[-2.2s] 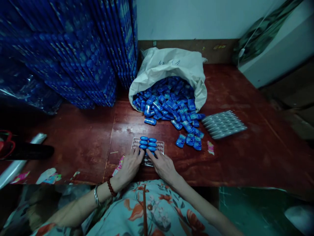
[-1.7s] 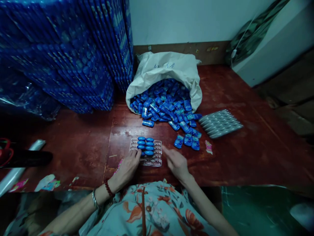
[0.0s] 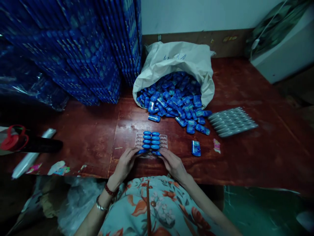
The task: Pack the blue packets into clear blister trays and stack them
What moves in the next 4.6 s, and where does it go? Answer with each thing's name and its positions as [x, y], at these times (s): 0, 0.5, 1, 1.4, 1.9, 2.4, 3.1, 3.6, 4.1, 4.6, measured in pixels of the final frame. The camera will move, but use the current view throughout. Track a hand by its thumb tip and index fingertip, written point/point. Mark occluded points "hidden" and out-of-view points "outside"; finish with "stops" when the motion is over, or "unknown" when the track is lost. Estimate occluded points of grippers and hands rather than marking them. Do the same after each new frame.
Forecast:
blue packet: [154, 118] [154, 118] [154, 118] [154, 116] [126, 139] [141, 158] [144, 155] [147, 147] stops
blue packet: [196, 148] [196, 148] [197, 148] [186, 150] [156, 161] [152, 159] [152, 156] [156, 148] stops
blue packet: hidden hidden hidden hidden hidden hidden hidden hidden [184, 120] [174, 111]
blue packet: hidden hidden hidden hidden hidden hidden hidden [191, 128] [193, 131] [188, 139]
left hand: [135, 155]/[141, 150] [144, 159]/[150, 156] [151, 124]/[155, 123] [153, 121]/[156, 120] [123, 141]/[123, 134] [134, 161]/[139, 154] [142, 163]/[149, 157] [142, 149]/[153, 147] [180, 127]/[183, 126] [171, 114]/[175, 112]
right hand: [163, 158]/[158, 152] [155, 157]/[151, 154] [197, 151]/[201, 149] [190, 153]/[190, 150] [164, 164]/[157, 159] [159, 162]/[154, 159] [151, 161]/[149, 159] [189, 133]/[190, 130] [192, 133]/[193, 129] [192, 139]/[191, 135]

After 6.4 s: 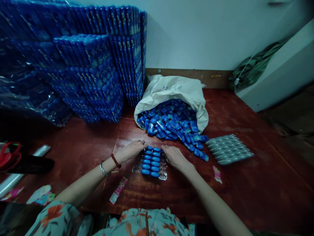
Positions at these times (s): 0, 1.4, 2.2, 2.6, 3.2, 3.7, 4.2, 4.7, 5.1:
blue packet: hidden [138, 143] [139, 150] stops
blue packet: hidden [153, 140] [153, 140] [153, 140] [153, 140] [151, 137] [130, 155] [138, 154] [139, 155]
blue packet: hidden [171, 149] [171, 149] [171, 149] [170, 149] [178, 158] [166, 165] [163, 161] [164, 161]
left hand: [140, 147]/[145, 149] [134, 144]/[137, 140] [137, 153]/[139, 148] [138, 153]/[140, 154] [141, 147]/[143, 146] [150, 139]/[155, 135] [128, 155]/[128, 151] [138, 157]/[141, 157] [136, 159]/[141, 156]
right hand: [165, 153]/[162, 152] [169, 162]/[166, 157] [166, 161]/[160, 155] [167, 161]/[160, 155] [176, 153]/[172, 147] [175, 160]/[176, 153] [171, 169]/[167, 162] [167, 165]/[160, 159] [168, 167]/[162, 158]

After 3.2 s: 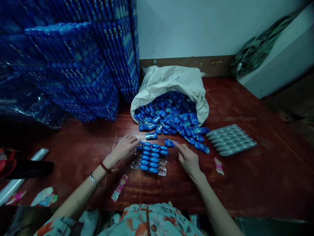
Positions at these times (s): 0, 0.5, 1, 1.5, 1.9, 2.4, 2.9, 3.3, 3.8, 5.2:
blue packet: [151, 136] [149, 133] [128, 152] [136, 151] stops
blue packet: [170, 144] [179, 152] [166, 160] [163, 156] stops
blue packet: hidden hidden [139, 130] [139, 130] [139, 130] [139, 129] [120, 160] [133, 159] [136, 156] [136, 156]
blue packet: hidden hidden hidden hidden [204, 149] [193, 149] [167, 164] [163, 163] stops
left hand: [139, 144]/[141, 142] [149, 134]/[153, 130] [126, 152]/[126, 149] [136, 155]/[140, 154] [135, 157]/[139, 153] [140, 131]/[139, 128] [117, 161]/[114, 156] [128, 162]/[133, 159] [135, 161]/[140, 161] [123, 165]/[124, 161]
right hand: [176, 148]/[171, 141] [175, 155]/[176, 147] [171, 163]/[167, 157] [166, 160]/[160, 154] [168, 162]/[162, 154] [191, 151]/[192, 147] [174, 168]/[170, 162] [170, 167]/[163, 162] [167, 168]/[159, 163] [172, 175]/[162, 168]

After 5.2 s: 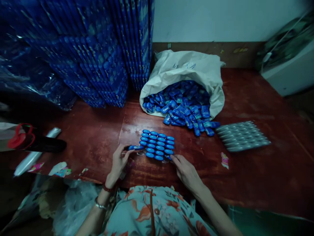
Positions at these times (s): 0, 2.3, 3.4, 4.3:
blue packet: hidden hidden [128, 139] [139, 151]
blue packet: hidden hidden [182, 162] [166, 163]
right hand: [177, 163]/[168, 157] [168, 99]/[164, 97] [187, 160]/[187, 156] [170, 165]/[163, 161]

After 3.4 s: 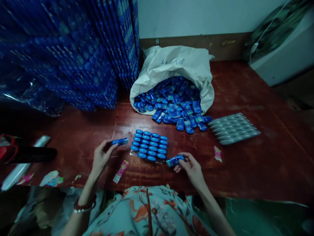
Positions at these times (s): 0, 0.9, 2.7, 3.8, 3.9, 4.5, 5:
clear blister tray: [149, 146] [149, 146] outside hidden hidden hidden hidden
blue packet: [119, 142] [132, 153] hidden hidden hidden hidden hidden
blue packet: [175, 161] [159, 162] hidden hidden hidden hidden hidden
left hand: [118, 144]/[116, 141] [131, 158]/[137, 156] unknown
right hand: [180, 158]/[179, 154] [163, 164]/[156, 161] outside [167, 92]/[170, 88] [163, 94]/[167, 89] [183, 122]/[183, 114] [217, 133]/[216, 139]

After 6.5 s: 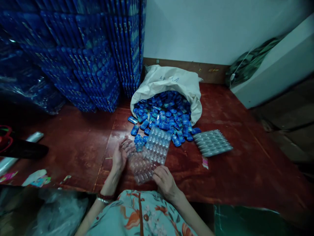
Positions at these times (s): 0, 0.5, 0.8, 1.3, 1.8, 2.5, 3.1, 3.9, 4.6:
clear blister tray: [141, 167] [136, 168] [130, 167] [136, 168] [141, 167] [137, 167] stops
few nested clear blister trays: [158, 145] [156, 145] [215, 138] [210, 141] stops
blue packet: hidden [136, 147] [136, 147] [136, 147] [136, 147] [135, 142] [135, 153] [137, 153] [138, 154]
blue packet: hidden hidden hidden [149, 145] [148, 144] [156, 139] [145, 156] [143, 156] [145, 158]
blue packet: hidden hidden hidden hidden hidden hidden [159, 135] [159, 135] [155, 142]
left hand: [119, 141]/[127, 137] [125, 158]/[122, 152] [117, 163]/[113, 154] [137, 178]/[138, 162] [143, 171]/[143, 158] [134, 143]/[137, 141] [133, 155]/[135, 150] [137, 154]/[140, 151] unknown
right hand: [157, 180]/[149, 179] [165, 148]/[172, 141] [219, 146]/[229, 148] [189, 147]/[189, 140] [150, 147]/[147, 141] [155, 142]/[152, 135] [154, 158]/[145, 153] [146, 157]/[142, 150] [156, 144]/[155, 139]

